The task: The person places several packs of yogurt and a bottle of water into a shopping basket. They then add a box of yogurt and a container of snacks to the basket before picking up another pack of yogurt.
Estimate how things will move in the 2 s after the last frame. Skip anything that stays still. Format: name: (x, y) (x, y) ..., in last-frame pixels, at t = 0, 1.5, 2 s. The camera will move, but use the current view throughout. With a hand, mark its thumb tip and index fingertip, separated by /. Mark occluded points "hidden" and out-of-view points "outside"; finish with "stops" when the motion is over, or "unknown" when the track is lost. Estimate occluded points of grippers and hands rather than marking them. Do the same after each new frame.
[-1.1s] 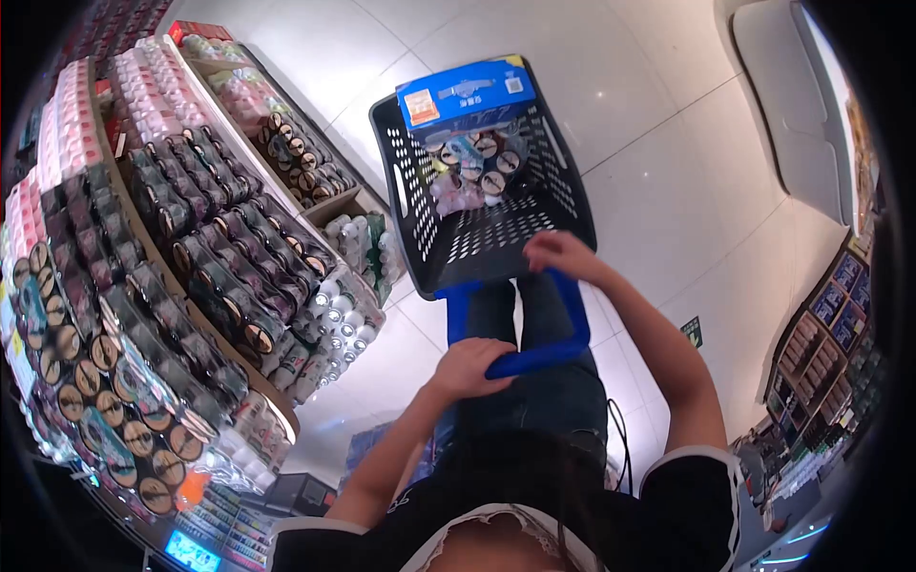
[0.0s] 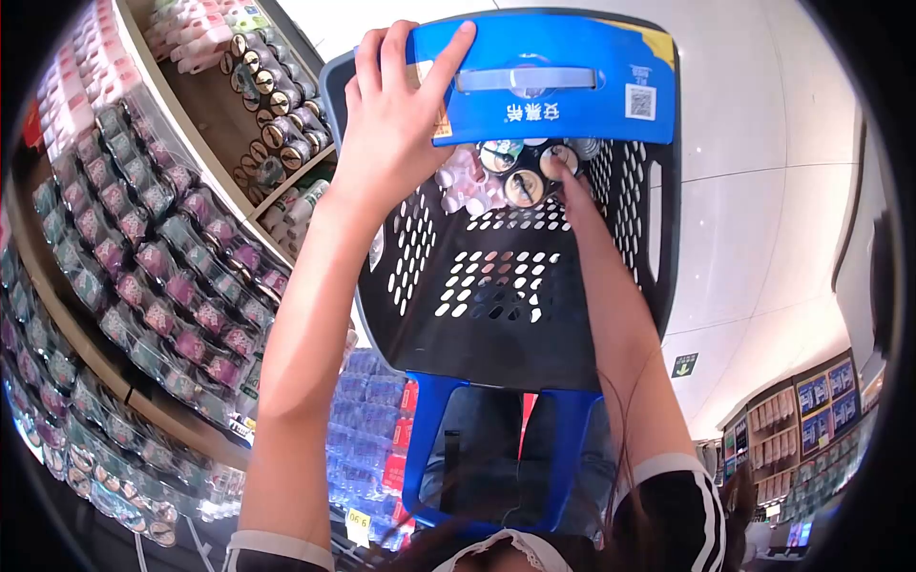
pack of black yogurt cups with tan lids: (530, 166) outside outside
left hand: (447, 124)/(478, 35) (251, 565)/(284, 542) outside
right hand: (552, 158)/(561, 169) outside/(402, 547) unknown

